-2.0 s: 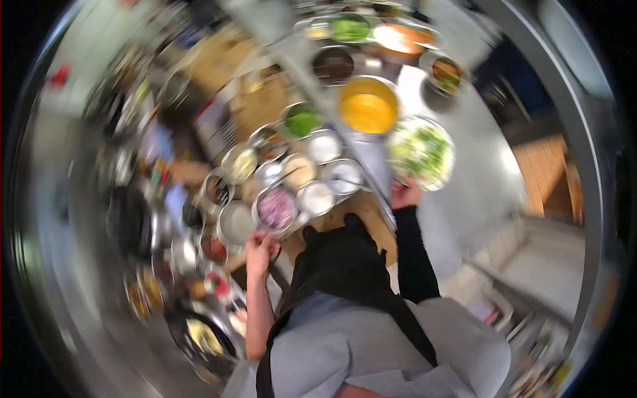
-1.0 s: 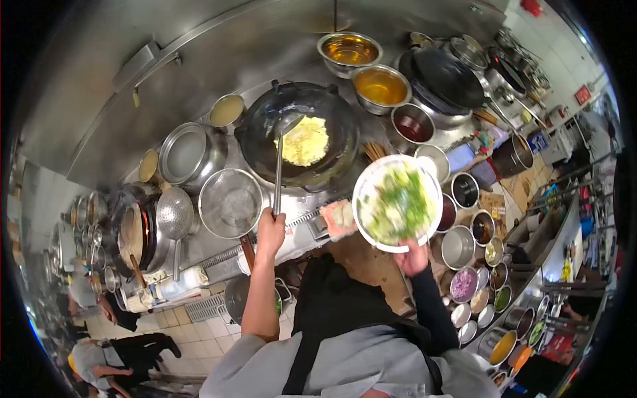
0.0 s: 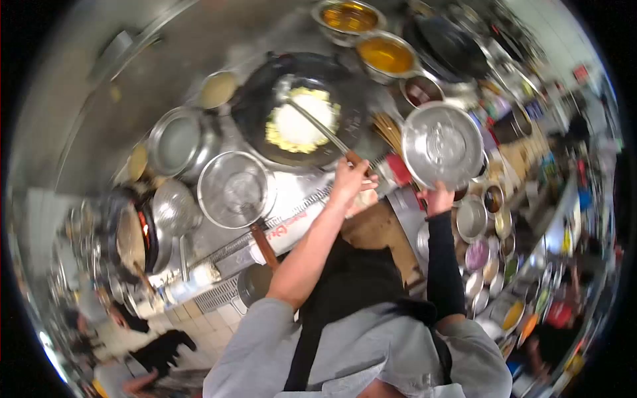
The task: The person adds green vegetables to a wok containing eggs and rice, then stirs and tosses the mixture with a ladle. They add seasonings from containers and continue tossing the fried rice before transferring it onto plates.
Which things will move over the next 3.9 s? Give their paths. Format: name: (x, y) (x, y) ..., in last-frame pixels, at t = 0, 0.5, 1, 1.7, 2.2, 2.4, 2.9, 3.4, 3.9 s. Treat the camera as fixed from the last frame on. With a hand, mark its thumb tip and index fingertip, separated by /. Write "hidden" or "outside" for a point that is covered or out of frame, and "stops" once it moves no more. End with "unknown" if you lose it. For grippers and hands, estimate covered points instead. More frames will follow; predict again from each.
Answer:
steel mixing bowl: (442, 145) (451, 369) hidden hidden hidden hidden hidden hidden hidden
long steel ladle with wooden grip: (318, 124) (343, 123) (343, 123) (330, 125) (340, 109) (363, 83) (338, 113) (341, 129) (351, 147)
pink folded cloth: (355, 194) (355, 194) (355, 194) (355, 194) (355, 194) (355, 194) (355, 194) (358, 187) (342, 218)
small white wadded cloth: (366, 198) (366, 198) (366, 198) (364, 181) (305, 212) (303, 217) (297, 219) (300, 223) (300, 223)
left hand: (365, 159)/(359, 158) (381, 233)/(376, 231) (380, 220)/(381, 222) (372, 196)/(354, 186) (309, 217)/(299, 215) (313, 221)/(288, 217) (307, 223)/(280, 218) (360, 195)/(358, 189) (338, 217)/(334, 206)
right hand: (437, 179)/(437, 177) (453, 362)/(451, 355) (390, 230)/(394, 212) (385, 147)/(378, 150) (367, 146)/(374, 148) (406, 149)/(395, 133) (379, 158)/(377, 134) (386, 165)/(379, 146) (388, 227)/(384, 222)

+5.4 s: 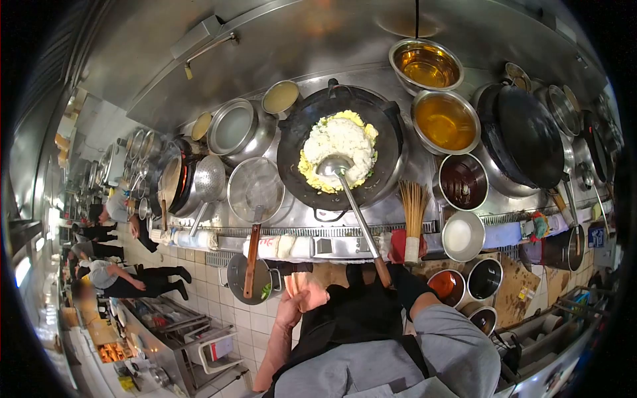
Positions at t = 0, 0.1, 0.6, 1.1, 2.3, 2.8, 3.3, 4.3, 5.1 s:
long steel ladle with wooden grip: (354, 207) (354, 207) (355, 208) (349, 208) (314, 236) (326, 222) (340, 192) (335, 222) (347, 130)
black wok with loop handles: (336, 149) (336, 149) (336, 149) (339, 149) (328, 162) (329, 178) (335, 150) (327, 169) (323, 159)
pink folded cloth: (306, 292) (306, 292) (306, 288) (325, 220) (312, 229) (326, 256) (324, 217) (330, 248) (323, 220)
left hand: (304, 293)/(303, 281) (305, 293)/(305, 281) (303, 290)/(303, 279) (320, 235)/(333, 217) (329, 232)/(326, 232) (340, 261)/(333, 260) (338, 219)/(333, 221) (345, 251)/(338, 250) (215, 361)/(245, 364)
right hand: (387, 279)/(388, 276) (388, 278)/(389, 276) (381, 284)/(381, 282) (371, 253)/(376, 233) (356, 272)/(359, 251) (359, 262)/(366, 242) (358, 231)/(368, 209) (364, 257)/(369, 240) (352, 87)/(360, 106)

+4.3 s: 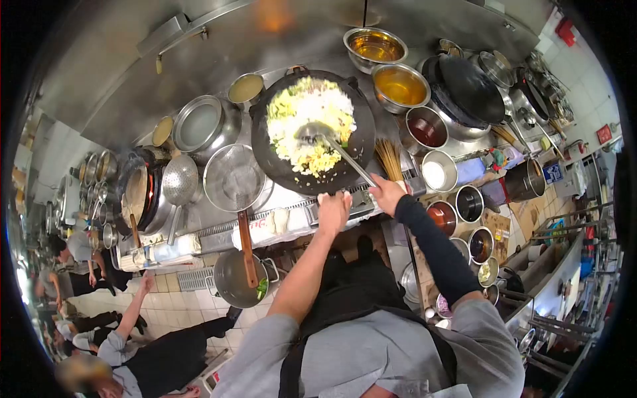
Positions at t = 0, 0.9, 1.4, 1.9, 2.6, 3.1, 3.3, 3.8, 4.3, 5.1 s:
long steel ladle with wooden grip: (345, 157) (329, 89) (314, 95) (317, 104) (341, 86) (332, 90) (334, 110) (337, 84) (347, 93) (336, 91)
black wok with loop handles: (313, 132) (307, 123) (307, 123) (307, 123) (312, 117) (312, 116) (311, 123) (318, 155) (318, 146) (313, 135)
pink folded cloth: (335, 198) (322, 173) (322, 173) (322, 173) (330, 170) (330, 170) (329, 171) (345, 221) (343, 217) (339, 201)
left hand: (351, 196)/(341, 200) (346, 244)/(389, 216) (300, 247)/(353, 218) (300, 227)/(338, 210) (339, 171)/(334, 175) (339, 171)/(331, 171) (342, 167)/(335, 177) (356, 212)/(347, 219) (350, 211)/(344, 214) (350, 197)/(341, 199)
right hand: (373, 191)/(371, 177) (349, 44)/(355, 58) (314, 32)/(324, 40) (316, 58)/(323, 68) (345, 55)/(354, 65) (328, 51)/(337, 63) (326, 64)/(338, 78) (352, 21)/(364, 35) (364, 34)/(375, 53) (355, 46)/(365, 62)

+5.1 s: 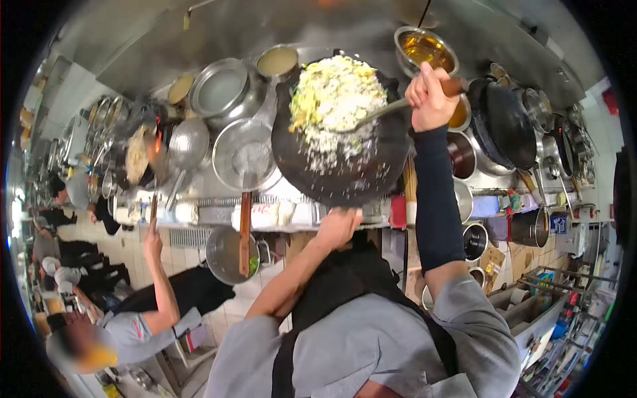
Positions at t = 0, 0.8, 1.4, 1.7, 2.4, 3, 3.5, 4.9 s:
long steel ladle with wooden grip: (383, 111) (368, 91) (369, 89) (363, 86) (338, 118) (355, 122) (376, 121) (379, 114)
black wok with loop handles: (340, 137) (339, 111) (340, 112) (340, 111) (340, 113) (339, 113) (342, 112) (344, 173)
pink folded cloth: (349, 214) (352, 179) (352, 178) (352, 178) (353, 178) (353, 178) (354, 178) (355, 242)
left hand: (363, 214)/(353, 212) (363, 178)/(354, 180) (364, 180)/(354, 185) (363, 180)/(353, 185) (363, 178)/(354, 181) (363, 180)/(353, 183) (364, 178)/(353, 182) (366, 235)/(356, 235)
right hand: (420, 66)/(426, 88) (360, 35)/(368, 49) (370, 29)/(377, 42) (348, 26)/(355, 39) (342, 70)/(349, 88) (364, 97)/(371, 114) (389, 93)/(395, 109) (403, 42)/(415, 61)

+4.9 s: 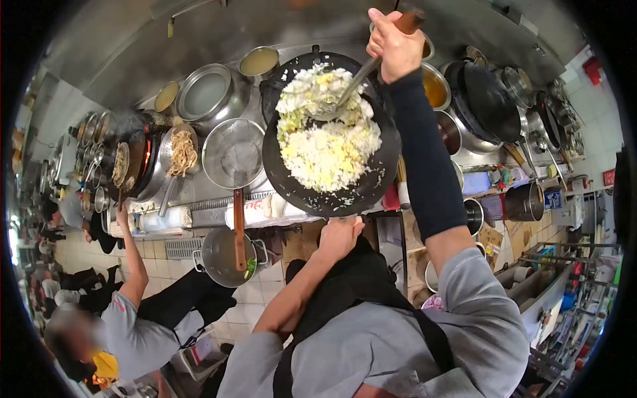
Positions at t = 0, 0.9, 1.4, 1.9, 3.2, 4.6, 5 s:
long steel ladle with wooden grip: (356, 82) (371, 91) (371, 72) (358, 65) (325, 71) (353, 90) (383, 81)
black wok with loop handles: (330, 149) (330, 140) (325, 109) (322, 98) stops
pink folded cloth: (349, 223) (348, 216) (341, 180) (341, 161) stops
left hand: (360, 214)/(350, 215) (358, 213)/(347, 211) (351, 182)/(340, 183) (351, 162)/(341, 166) stops
right hand: (370, 16)/(383, 31) (395, 28)/(405, 44) (389, 22)/(401, 39) (351, 22)/(360, 33) (314, 28)/(322, 40) (366, 69)/(373, 82) (393, 53)/(401, 67)

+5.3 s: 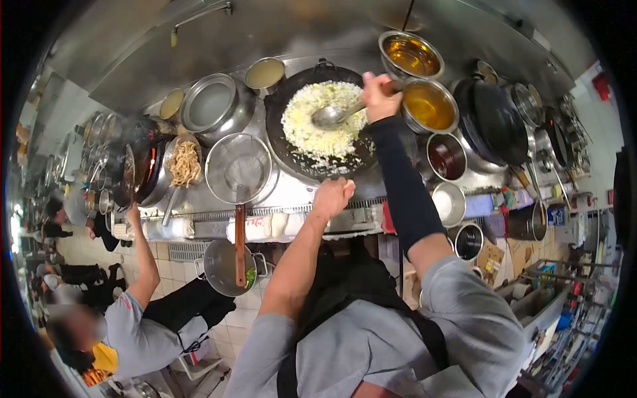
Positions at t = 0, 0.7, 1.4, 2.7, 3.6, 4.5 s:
long steel ladle with wooden grip: (352, 109) (361, 146) (362, 136) (347, 103) (346, 97) (328, 142)
black wok with loop handles: (324, 123) (329, 170) (328, 160) (326, 121) stops
pink folded cloth: (344, 186) (351, 239) (349, 232) (345, 186) stops
left hand: (353, 187)/(343, 190) (356, 234)/(343, 234) (359, 235)/(349, 232) (355, 189)/(345, 190) stops
right hand: (368, 66)/(376, 80) (383, 71)/(395, 92) (394, 86)/(397, 102) (336, 51)/(347, 67) (328, 39)/(335, 51) (334, 96)/(345, 113)

